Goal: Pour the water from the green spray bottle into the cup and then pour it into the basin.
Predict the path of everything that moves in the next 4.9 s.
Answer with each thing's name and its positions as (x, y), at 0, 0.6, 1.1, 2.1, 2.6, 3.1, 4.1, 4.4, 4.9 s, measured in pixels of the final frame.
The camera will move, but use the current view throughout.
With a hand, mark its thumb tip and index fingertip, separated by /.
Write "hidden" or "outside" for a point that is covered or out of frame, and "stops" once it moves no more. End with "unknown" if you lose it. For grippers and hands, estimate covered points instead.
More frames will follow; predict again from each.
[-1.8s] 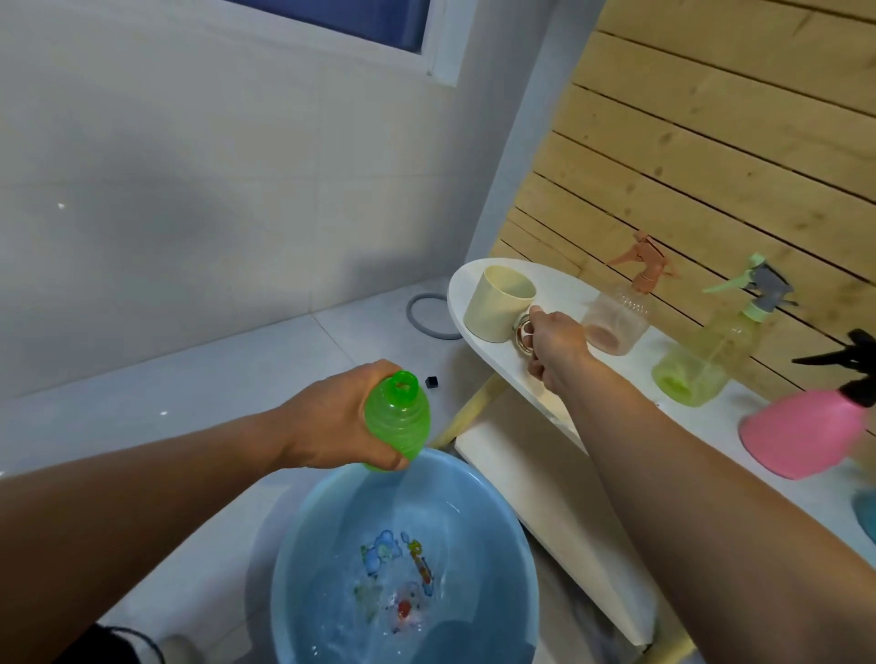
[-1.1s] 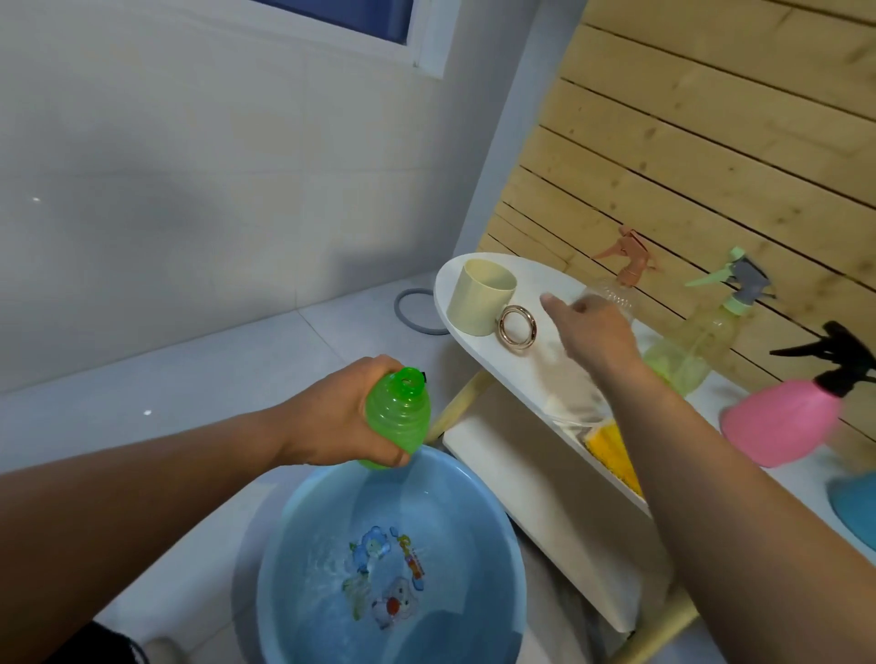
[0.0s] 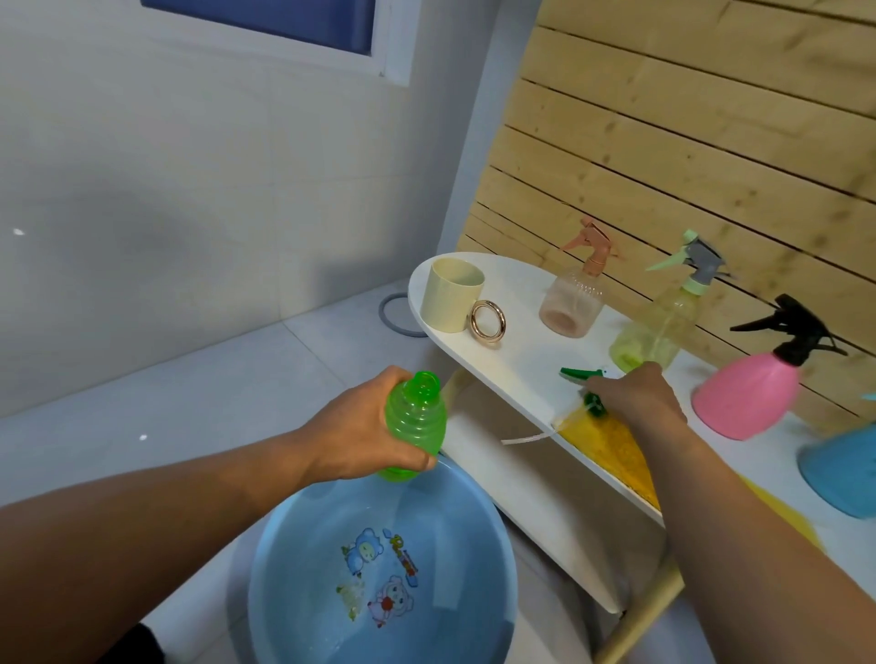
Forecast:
bright green ribbed bottle: (415, 423) (400, 426) (418, 421) (449, 397) (540, 353) (552, 356) (561, 357) (571, 358) (572, 359)
white spray head with green trigger: (594, 386) (552, 253) (451, 312) (470, 313) (572, 275) (584, 286) (587, 280) (596, 282) (594, 283)
left hand: (434, 463)/(425, 387) (419, 464)/(407, 395) (438, 465)/(427, 393) (470, 430)/(474, 364) (567, 380)/(554, 335) (563, 382)/(566, 340) (581, 388)/(559, 317) (583, 385)/(567, 319) (592, 380)/(575, 329)
right hand: (586, 385)/(627, 391) (528, 250)/(544, 205) (424, 328)/(435, 276) (458, 354)/(471, 304) (561, 303)/(575, 254) (570, 309)/(599, 266) (566, 301)/(594, 292) (571, 305)/(591, 308) (569, 305)/(589, 306)

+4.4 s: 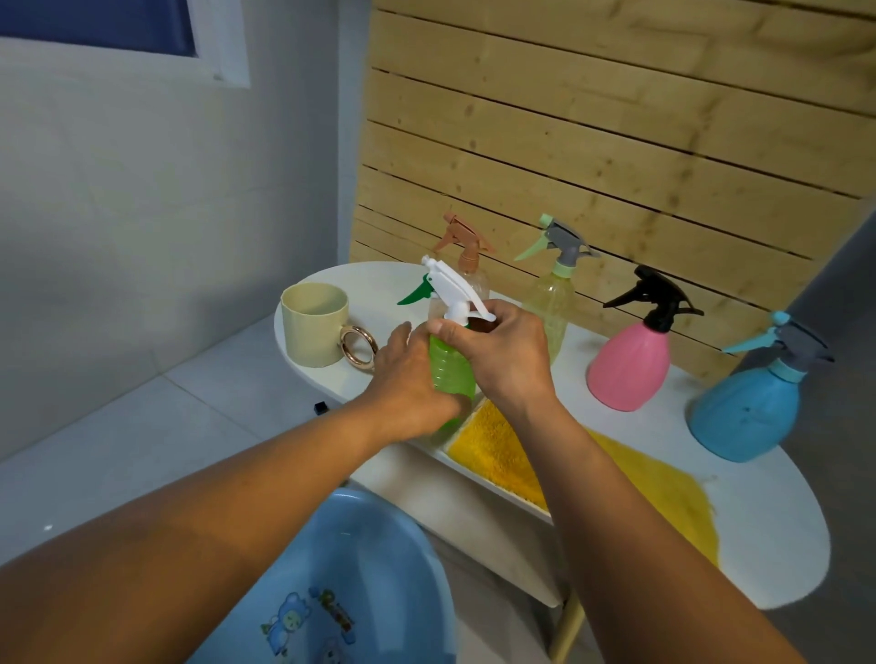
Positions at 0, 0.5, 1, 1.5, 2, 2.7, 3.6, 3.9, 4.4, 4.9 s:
bright green ribbed bottle: (450, 372) (450, 374) (450, 377) (449, 380) (446, 377) (441, 388) stops
white spray head with green trigger: (453, 290) (451, 292) (449, 295) (441, 296) (451, 298) (469, 300) (467, 305) (467, 306) (468, 308) (446, 275)
left hand: (465, 401)/(441, 330) (473, 394)/(451, 339) (461, 405)/(446, 346) (468, 403)/(451, 343) (477, 401)/(454, 344) (450, 294)/(471, 287) (451, 294)/(473, 290) (453, 295)/(473, 291) (454, 294)/(474, 288) (415, 309)/(410, 210)
right hand: (431, 320)/(457, 318) (428, 321)/(454, 316) (429, 325)/(452, 319) (437, 331)/(453, 324) (447, 331)/(457, 327) (442, 331)/(457, 319) (454, 325)/(456, 318) (446, 323)/(456, 316) (449, 324)/(455, 322) (452, 302)/(453, 303)

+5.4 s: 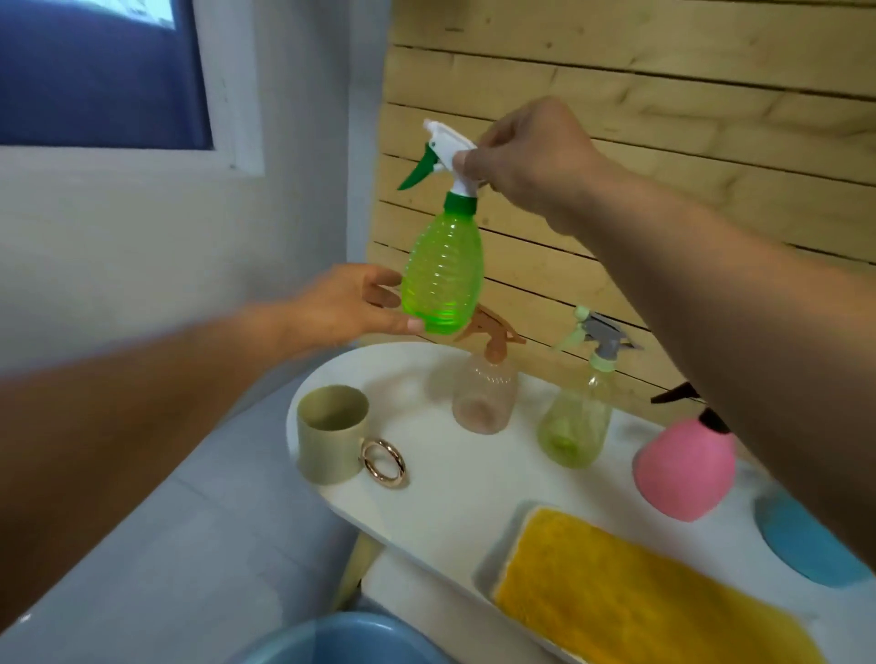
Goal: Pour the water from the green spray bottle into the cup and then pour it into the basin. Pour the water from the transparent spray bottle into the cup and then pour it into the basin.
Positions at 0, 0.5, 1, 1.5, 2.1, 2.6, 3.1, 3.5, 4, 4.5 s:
bright green ribbed bottle: (443, 272) (407, 325) (411, 360) stops
white spray head with green trigger: (450, 152) (406, 247) (407, 287) (408, 289) stops
transparent ribbed bottle: (485, 393) (485, 393) (485, 393) (485, 393) (485, 393) (425, 302) (252, 522) outside outside outside
salmon-orange spray head: (493, 330) (493, 330) (493, 330) (493, 330) (489, 323) (449, 184) (318, 311) (319, 565) (366, 624) (415, 618)
left hand: (436, 333)/(416, 289) (393, 351)/(386, 323) (402, 359)/(397, 338) (405, 358)/(400, 337) (391, 345)/(384, 317) (380, 338)/(385, 263) (258, 597)/(306, 414) outside/(219, 623) outside outside
right hand: (455, 156)/(467, 167) (411, 257)/(423, 257) (410, 295)/(424, 293) (408, 295)/(428, 297) (493, 328)/(511, 328) (451, 195)/(470, 204) (342, 323)/(367, 345) (315, 620)/(345, 599) outside/(330, 660) outside/(366, 645)

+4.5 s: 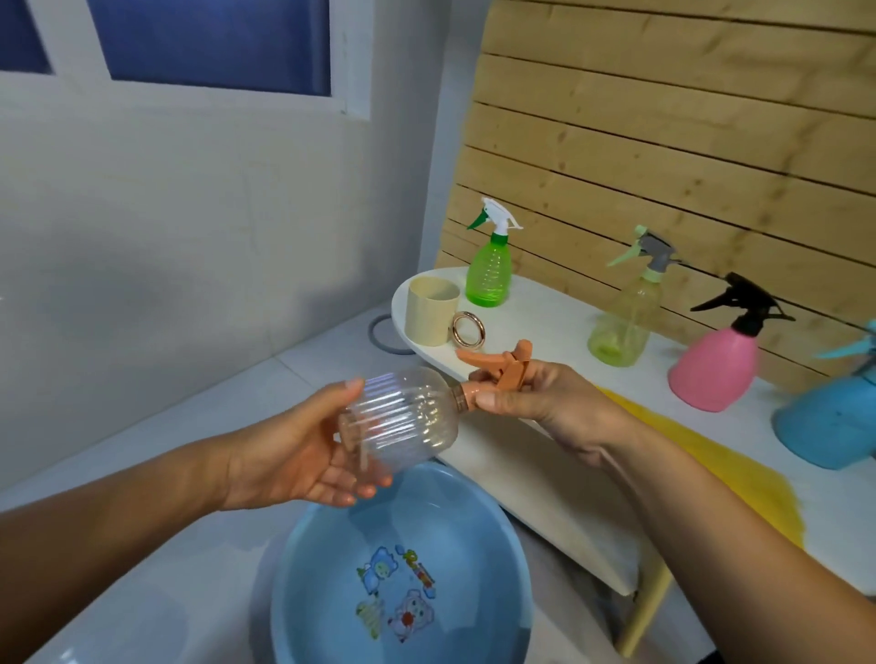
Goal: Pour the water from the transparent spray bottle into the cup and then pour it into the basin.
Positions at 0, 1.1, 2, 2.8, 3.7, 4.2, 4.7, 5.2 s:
cream mug with gold ring handle: (431, 311) (431, 311) (399, 318) (435, 536) (429, 498) (427, 420) (423, 407) (419, 398)
transparent ribbed bottle: (398, 420) (386, 426) (361, 439) (356, 465) (347, 450) (354, 470) (378, 470) (382, 464)
salmon-orange spray head: (504, 372) (566, 384) hidden (581, 386) stops
left hand: (374, 384)/(401, 442) (399, 478)/(392, 391) (357, 497)/(366, 400) (349, 514)/(363, 422) (332, 501)/(349, 409) (345, 528)/(356, 430) (367, 526)/(378, 427) (371, 521)/(379, 421)
right hand: (481, 404)/(472, 386) (555, 329)/(555, 332) (446, 309)/(450, 328) (458, 535)/(456, 535) (451, 472)/(476, 497) (465, 384)/(481, 412) (462, 379)/(478, 396) (455, 380)/(472, 392)

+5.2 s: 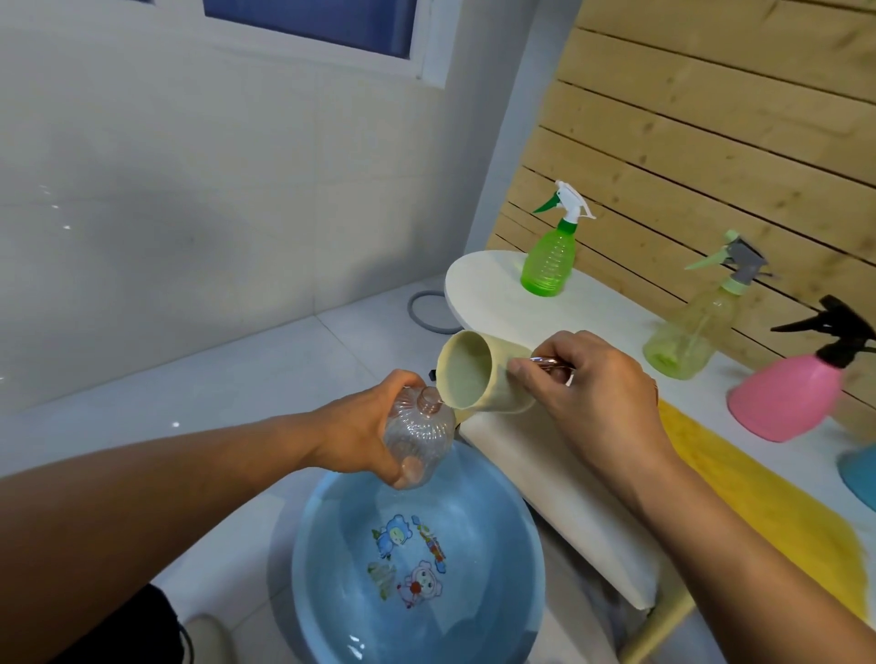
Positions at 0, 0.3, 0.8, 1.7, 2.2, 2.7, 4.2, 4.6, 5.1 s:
cream mug with gold ring handle: (483, 372) (482, 370) (485, 361) (480, 335) (467, 385) (451, 522) (472, 380) (480, 368) (480, 361)
left hand: (407, 487)/(426, 390) (408, 486)/(427, 389) (405, 485)/(429, 390) (414, 481)/(431, 385) (395, 483)/(422, 395) (402, 469)/(418, 377) (401, 484)/(422, 399) (415, 483)/(432, 390) (419, 481)/(435, 386)
right hand: (520, 360)/(536, 375) (516, 360)/(532, 375) (512, 356)/(530, 367) (507, 364)/(528, 379) (502, 371)/(522, 388) (484, 522)/(480, 519) (522, 357)/(542, 391) (523, 347)/(540, 368) (519, 344)/(538, 364)

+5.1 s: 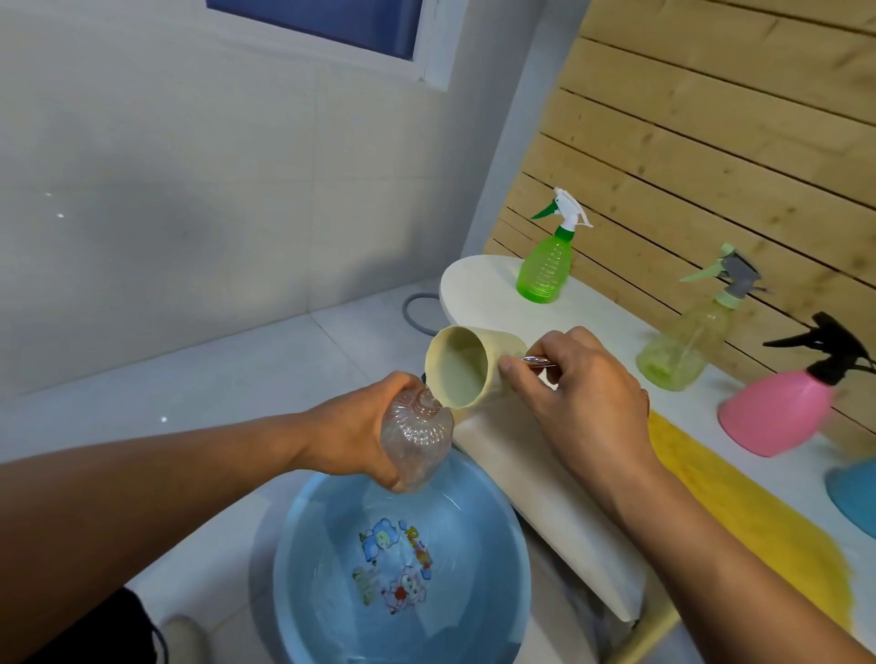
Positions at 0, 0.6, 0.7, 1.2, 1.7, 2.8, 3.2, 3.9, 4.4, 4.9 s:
cream mug with gold ring handle: (472, 367) (479, 356) (480, 356) (484, 347) (480, 339) (443, 534) (430, 548) (464, 443) (475, 382) (479, 382)
transparent ribbed bottle: (416, 435) (419, 434) (420, 433) (426, 435) (427, 433) (390, 432) (379, 425) (369, 427) (409, 442) (418, 441)
left hand: (406, 486)/(426, 390) (410, 487)/(430, 388) (411, 486)/(430, 388) (417, 487)/(436, 387) (418, 483)/(436, 386) (379, 481)/(401, 394) (372, 472)/(391, 386) (360, 474)/(379, 392) (398, 488)/(420, 406) (410, 489)/(430, 402)
right hand: (512, 351)/(531, 371) (511, 347)/(533, 364) (511, 349)/(533, 363) (510, 354)/(535, 368) (508, 358)/(533, 375) (472, 540)/(468, 537) (450, 546)/(448, 549) (490, 417)/(511, 447) (517, 356)/(541, 385) (516, 361)/(536, 382)

